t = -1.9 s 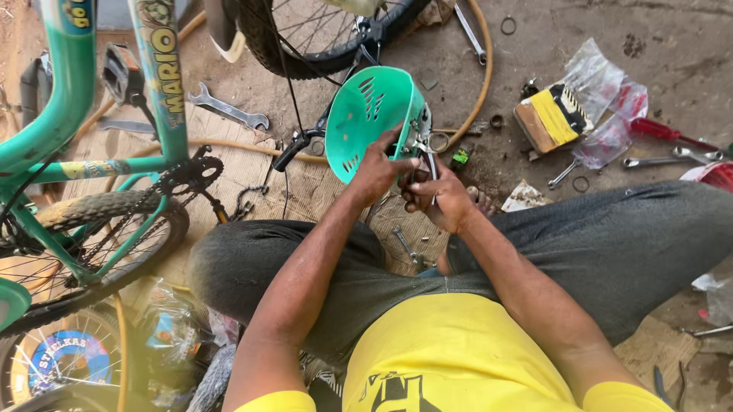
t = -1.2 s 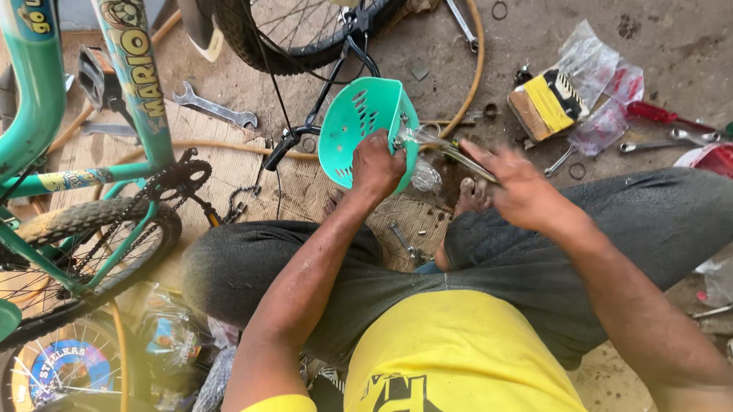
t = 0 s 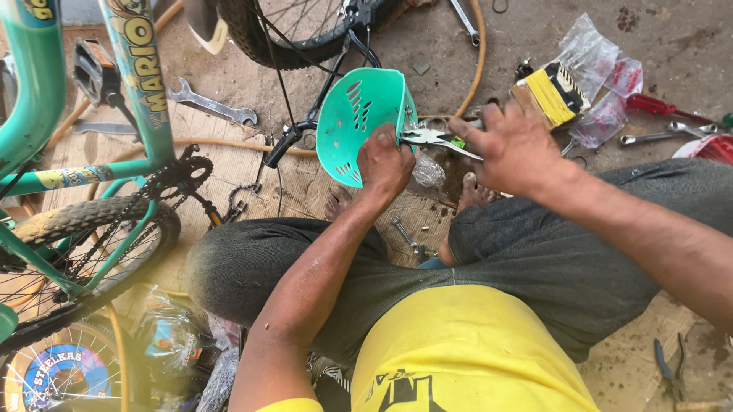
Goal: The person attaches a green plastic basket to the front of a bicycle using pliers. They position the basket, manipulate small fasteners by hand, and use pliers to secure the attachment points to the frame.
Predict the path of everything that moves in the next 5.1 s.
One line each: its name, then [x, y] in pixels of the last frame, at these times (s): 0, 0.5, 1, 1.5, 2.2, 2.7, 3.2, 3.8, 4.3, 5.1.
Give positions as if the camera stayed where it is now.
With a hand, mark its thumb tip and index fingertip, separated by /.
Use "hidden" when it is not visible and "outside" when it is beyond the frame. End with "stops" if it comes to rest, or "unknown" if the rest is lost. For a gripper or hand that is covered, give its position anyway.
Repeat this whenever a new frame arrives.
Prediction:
green plastic basket: [363, 124] [359, 119] [358, 117] [359, 109] [347, 84] [382, 106] [431, 123] [363, 117] [345, 110] [340, 110]
metal pliers: [436, 140] [437, 144] [435, 133] [446, 141] [443, 139] [492, 172] [523, 48] [461, 75] [422, 114] [431, 129]
left hand: [401, 145]/[396, 140] [399, 139]/[394, 134] [398, 139]/[391, 132] [399, 139]/[393, 132] [398, 128]/[390, 123] [394, 86]/[385, 77] [403, 88]/[421, 86] [385, 112]/[379, 108] [385, 122]/[377, 112] [387, 126]/[381, 115]
right hand: [471, 162]/[451, 127] [455, 168]/[453, 131] [474, 171]/[451, 123] [454, 170]/[453, 127] [460, 179]/[446, 140] [483, 189]/[479, 196] [511, 90]/[504, 97] [475, 115]/[465, 100] [479, 126]/[438, 102] [451, 157]/[439, 122]

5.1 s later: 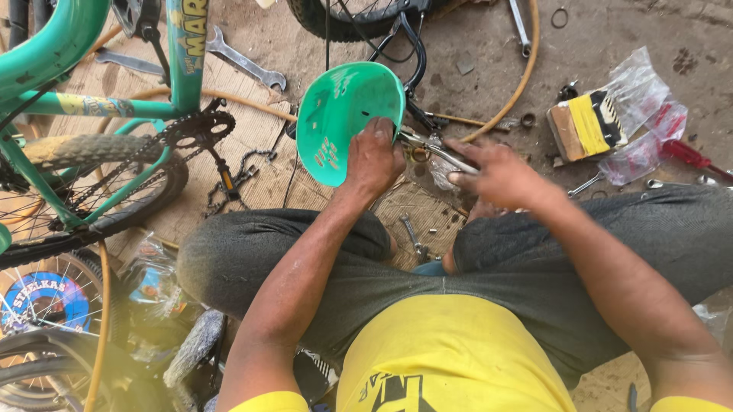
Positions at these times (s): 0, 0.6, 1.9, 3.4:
green plastic basket: [349, 118] [350, 116] [354, 114] outside
left hand: [394, 141]/[389, 129] [395, 143]/[391, 129] [397, 146]/[396, 133] outside
right hand: [452, 182]/[446, 144] [468, 168]/[451, 132] [447, 183]/[446, 140] outside

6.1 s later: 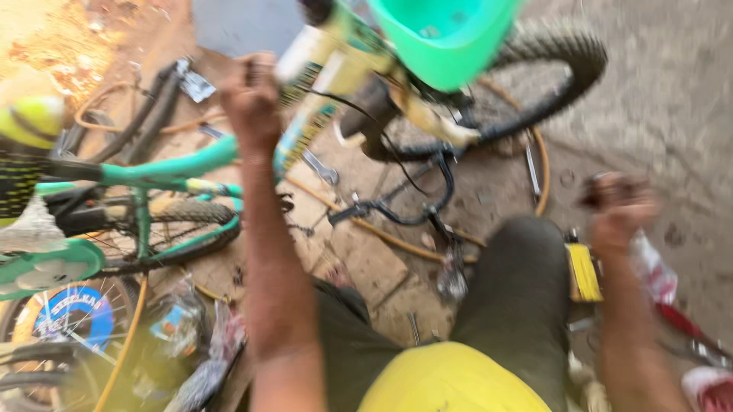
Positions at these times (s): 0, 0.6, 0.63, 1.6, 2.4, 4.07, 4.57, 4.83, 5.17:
black headset nut: hidden outside outside [341, 12] [307, 19] [301, 13] hidden hidden hidden
left hand: [261, 57]/[269, 60] [281, 19]/outside [282, 21]/[280, 4] [294, 23]/[289, 2] [296, 29]/[295, 15] [290, 23]/[286, 6] [282, 24]/[281, 15] [293, 22]/[286, 58] [281, 9]/[277, 8]
right hand: [633, 173]/[625, 164] outside outside [351, 20]/outside unknown

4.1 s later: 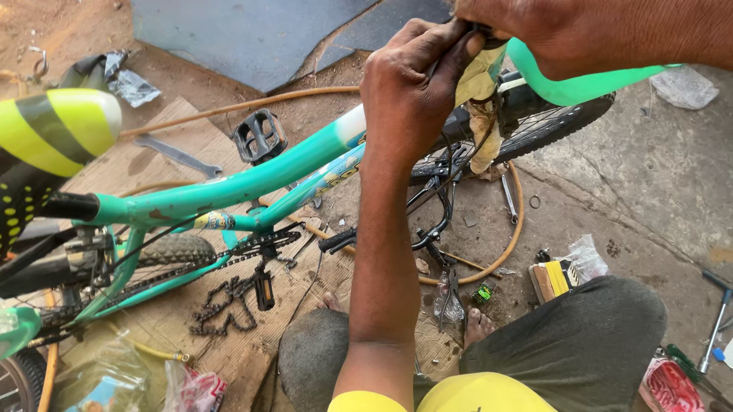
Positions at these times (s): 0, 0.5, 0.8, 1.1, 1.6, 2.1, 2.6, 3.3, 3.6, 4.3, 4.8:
green plastic basket: [578, 82] [578, 82] [578, 82] [578, 82] [578, 82] [578, 82] outside outside outside outside outside
black headset nut: [487, 34] hidden hidden hidden outside outside outside outside [444, 22] [447, 15] outside
left hand: [474, 43]/[468, 22] [472, 42]/[467, 31] [471, 42]/[437, 77] [504, 29]/[496, 26] [471, 25]/outside [495, 43]/outside [606, 58]/[676, 0] [676, 92]/[614, 65] [681, 94]/[622, 64] [689, 93]/[623, 67] [678, 101]/[617, 83]

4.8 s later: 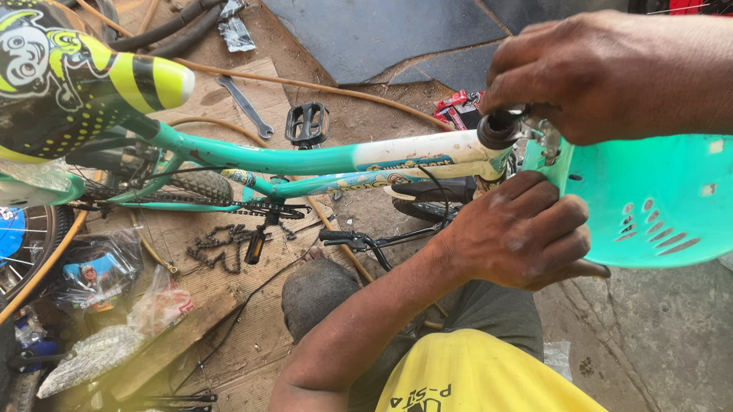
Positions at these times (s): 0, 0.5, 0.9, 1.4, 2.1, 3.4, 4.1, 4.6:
green plastic basket: [647, 183] [637, 190] [634, 188] [642, 189] [648, 180] [656, 184] [663, 186] [646, 188]
black headset nut: [500, 122] [496, 132] [497, 134] [491, 129] [493, 138] [497, 124] [493, 138] [488, 129]
left hand: [605, 278]/[566, 241] [594, 295]/[555, 241] [595, 291]/[554, 240] [597, 288]/[559, 239] [597, 289]/[560, 240] [606, 284]/[564, 237] [604, 277]/[568, 232] [600, 276]/[563, 233]
right hand: [552, 117]/[485, 101] [532, 143]/[476, 121] [536, 151]/[488, 136] [522, 148]/[510, 121] [519, 143]/[470, 135] [521, 153]/[494, 131] [529, 148]/[485, 126] [528, 136]/[516, 123]

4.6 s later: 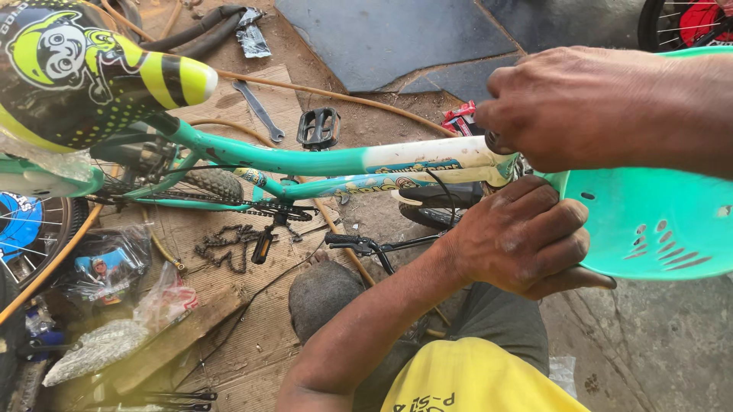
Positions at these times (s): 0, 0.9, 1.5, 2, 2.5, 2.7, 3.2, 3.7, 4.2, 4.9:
green plastic basket: [651, 200] [661, 206] [667, 201] [660, 198] [657, 203] [653, 206] [648, 209] [657, 209] [676, 209] [669, 203]
black headset nut: [496, 141] [503, 140] [503, 138] [500, 128] [500, 130] [507, 144] [508, 144] [514, 143] [521, 142] hidden
left hand: [606, 287]/[569, 243] [613, 290]/[576, 245] [617, 289]/[581, 240] [614, 291]/[584, 238] [623, 298]/[587, 242] [623, 295]/[586, 244] [622, 290]/[586, 242] [621, 292]/[589, 239] stops
right hand: [536, 148]/[524, 135] [501, 150]/[493, 120] [508, 151]/[480, 127] [531, 146]/[491, 130] [529, 149]/[490, 126] [526, 142]/[502, 113] [544, 145]/[515, 114] [524, 157]/[489, 119] [513, 156]/[485, 130] [511, 146]/[502, 125]

